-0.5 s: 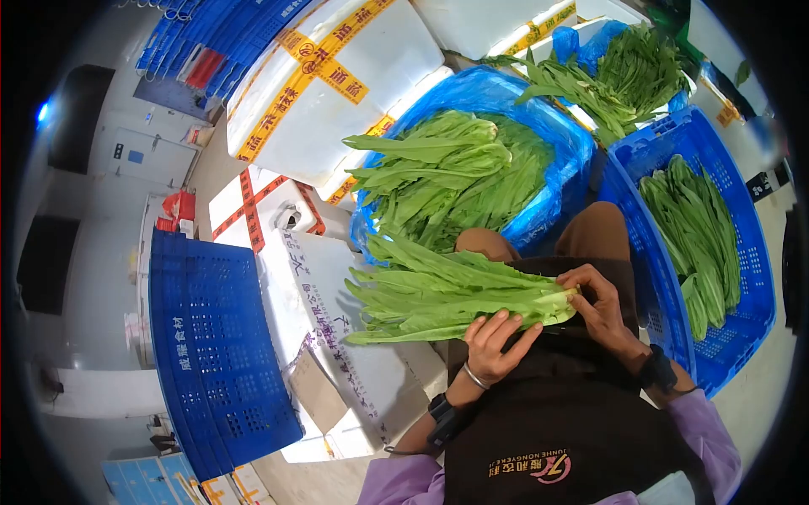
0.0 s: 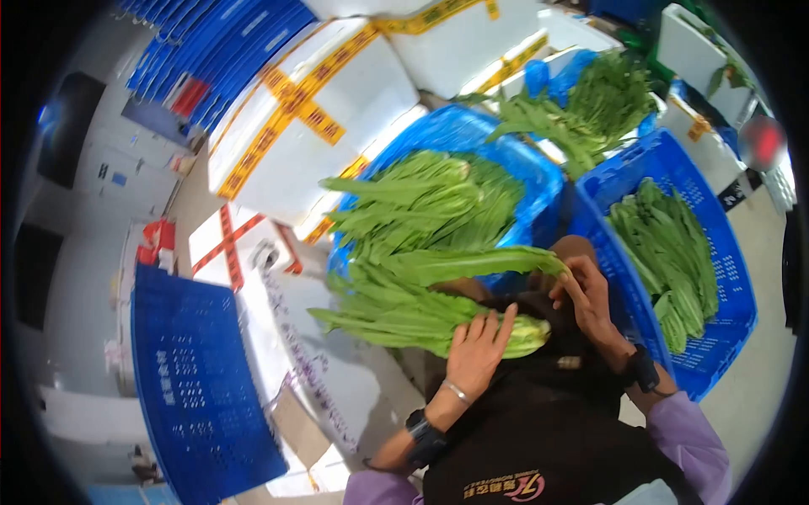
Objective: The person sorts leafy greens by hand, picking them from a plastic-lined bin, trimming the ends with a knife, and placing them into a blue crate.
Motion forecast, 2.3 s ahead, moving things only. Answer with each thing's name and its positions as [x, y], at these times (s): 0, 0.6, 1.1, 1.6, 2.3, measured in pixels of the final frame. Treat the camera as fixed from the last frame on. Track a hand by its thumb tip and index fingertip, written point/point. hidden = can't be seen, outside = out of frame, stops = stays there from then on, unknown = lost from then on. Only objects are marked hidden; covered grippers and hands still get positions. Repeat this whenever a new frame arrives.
head of long green lettuce: [427, 317] [428, 288] [424, 291] [414, 292] [424, 286]
single long lettuce leaf: [473, 264] [543, 43] hidden hidden hidden
left hand: [492, 343]/[511, 310] [503, 327]/[511, 305] [500, 332]/[508, 310] [505, 332]/[512, 312] [513, 328]/[516, 312]
right hand: [564, 270]/[561, 267] [593, 96]/[593, 95] [600, 114]/[606, 112] [390, 257]/[393, 242] [373, 243]/[380, 235]

